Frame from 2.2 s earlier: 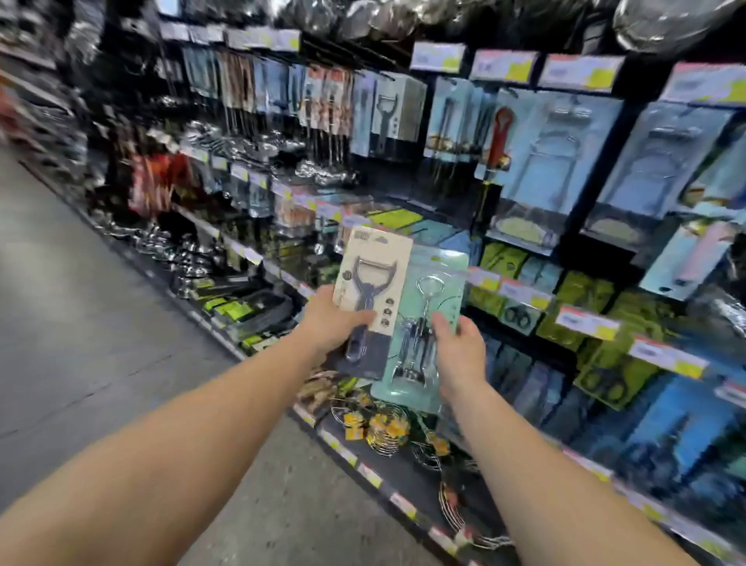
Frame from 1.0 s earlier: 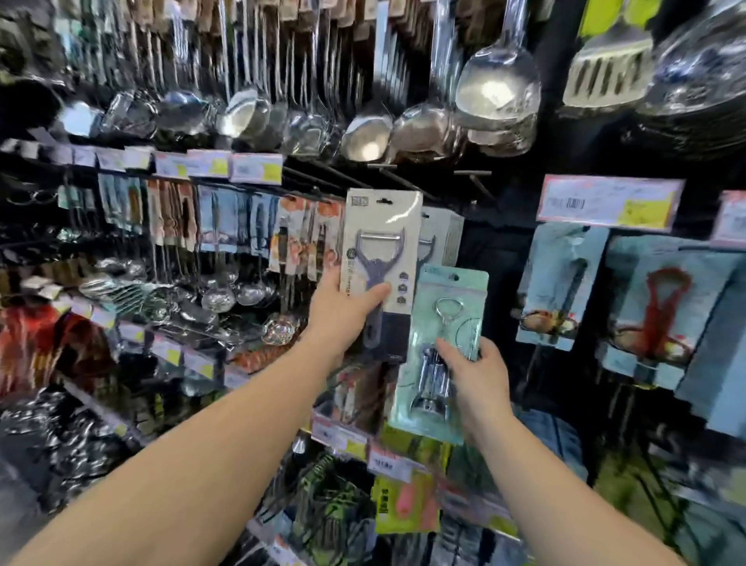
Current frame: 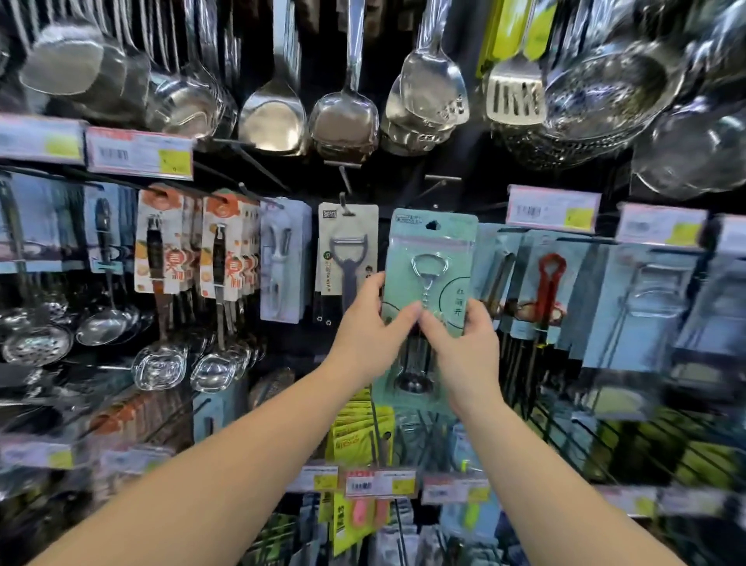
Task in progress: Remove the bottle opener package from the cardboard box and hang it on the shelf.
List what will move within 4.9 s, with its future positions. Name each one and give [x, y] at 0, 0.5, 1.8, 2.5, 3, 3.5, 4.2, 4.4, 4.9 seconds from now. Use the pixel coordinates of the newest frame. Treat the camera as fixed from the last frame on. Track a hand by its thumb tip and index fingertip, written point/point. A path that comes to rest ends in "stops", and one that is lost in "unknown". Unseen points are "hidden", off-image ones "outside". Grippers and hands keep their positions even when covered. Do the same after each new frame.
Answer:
green bottle opener package: [425, 306] [425, 295] [403, 277] stops
left hand: [416, 304]/[396, 271] [415, 281]/[412, 256] [575, 397]/[548, 375] outside outside outside outside outside outside
right hand: [419, 314]/[434, 303] [424, 292]/[436, 286] [655, 445]/[653, 422] outside outside outside outside outside outside

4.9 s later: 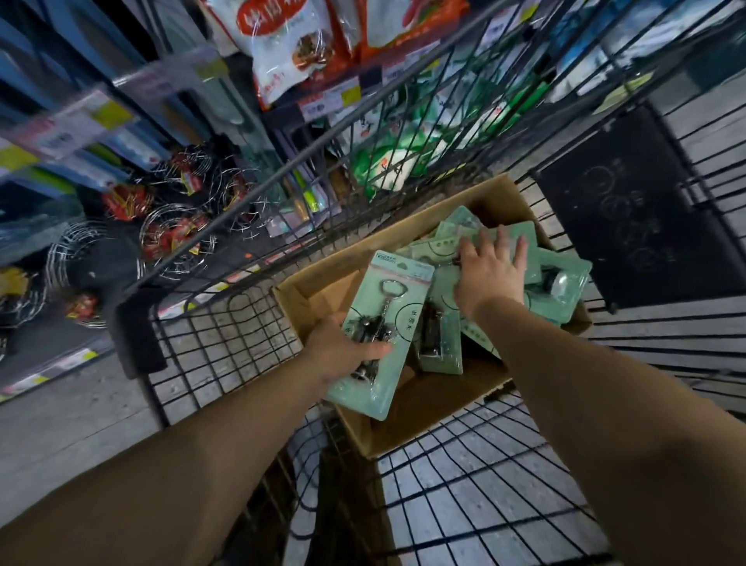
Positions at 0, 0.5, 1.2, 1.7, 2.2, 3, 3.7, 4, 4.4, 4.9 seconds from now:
green bottle opener package: [382, 333] [371, 347] [316, 382] hidden hidden hidden hidden hidden hidden hidden
green bottle opener package: [466, 251] [462, 271] [411, 312] hidden hidden hidden hidden hidden hidden hidden
left hand: [391, 350]/[361, 322] [385, 364]/[351, 334] [328, 419]/[290, 355] unknown
right hand: [469, 276]/[469, 228] [489, 294]/[490, 255] [383, 365]/[446, 322] unknown

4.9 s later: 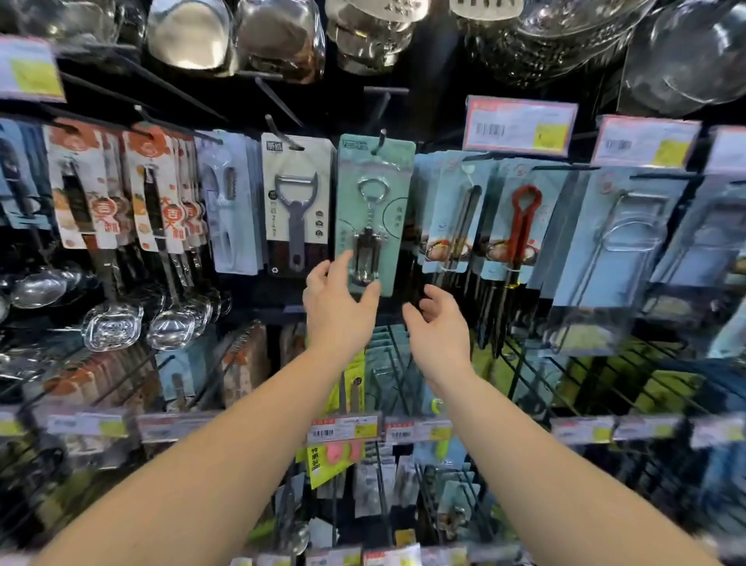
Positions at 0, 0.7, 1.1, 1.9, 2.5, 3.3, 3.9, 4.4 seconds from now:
left hand: [374, 280]/[349, 251] outside outside outside outside outside outside outside
right hand: [407, 301]/[427, 283] outside outside outside outside outside outside outside

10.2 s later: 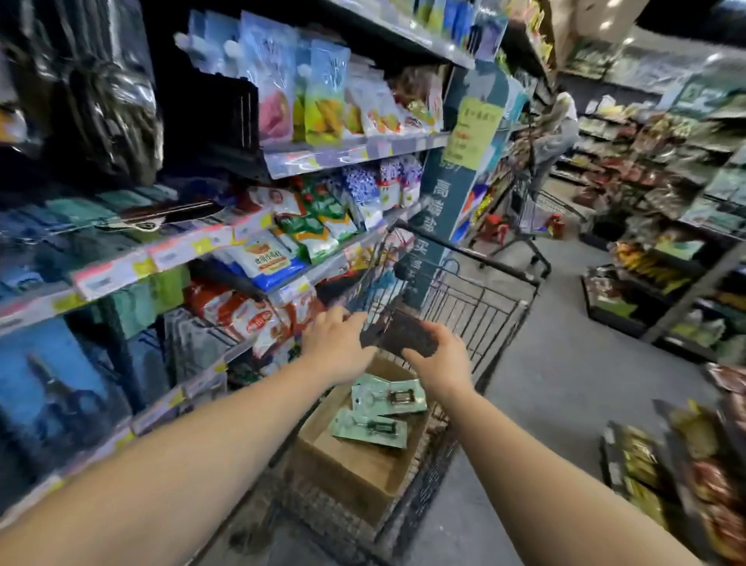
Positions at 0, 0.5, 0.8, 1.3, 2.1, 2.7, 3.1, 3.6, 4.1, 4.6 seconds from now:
green bottle opener package: [390, 397] [390, 397] [390, 397] [390, 397] [382, 396] [383, 398] [372, 404] outside hidden hidden
left hand: [378, 343]/[364, 313] [372, 351]/[355, 335] [371, 393]/[350, 387] [371, 431]/[348, 433] [373, 428]/[363, 430] [385, 410]/[376, 413] [372, 418]/[355, 422] unknown
right hand: [400, 345]/[419, 321] [394, 360]/[401, 344] [390, 391]/[390, 381] [380, 434]/[381, 416] [394, 393]/[391, 371] [396, 400]/[397, 395] [383, 410]/[375, 393] outside unknown

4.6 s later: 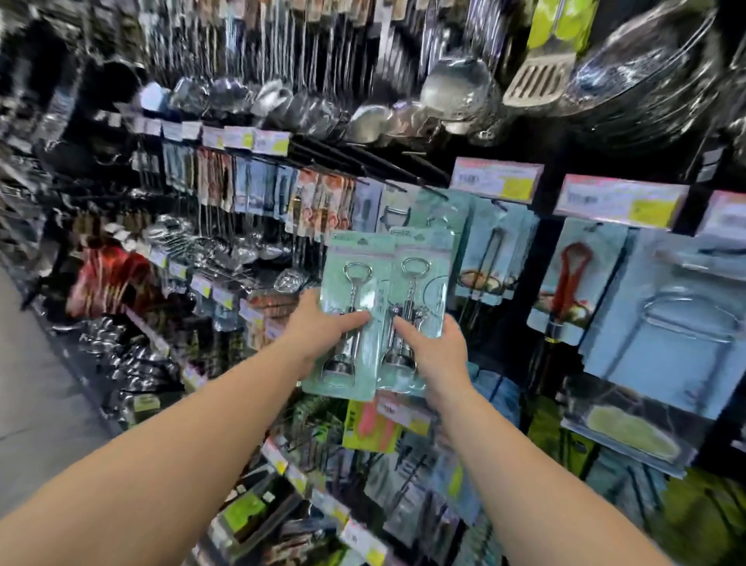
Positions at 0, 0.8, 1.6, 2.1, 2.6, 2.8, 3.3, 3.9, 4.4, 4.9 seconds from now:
green bottle opener package: [350, 315] [365, 253] [408, 251] [430, 246] [437, 249] [435, 248] [435, 248] hidden hidden hidden
green bottle opener package: [413, 310] [411, 253] hidden hidden hidden hidden hidden hidden hidden hidden
left hand: [376, 311]/[340, 294] [370, 263]/[361, 246] [411, 255]/[403, 230] [422, 280]/[412, 241] [435, 281]/[421, 245] [429, 294]/[411, 257] [627, 498]/[586, 423] unknown
right hand: [395, 310]/[440, 302] [403, 247]/[441, 253] [398, 290]/[423, 263] [412, 299]/[433, 280] [420, 335]/[433, 324] [428, 341]/[442, 330] outside unknown

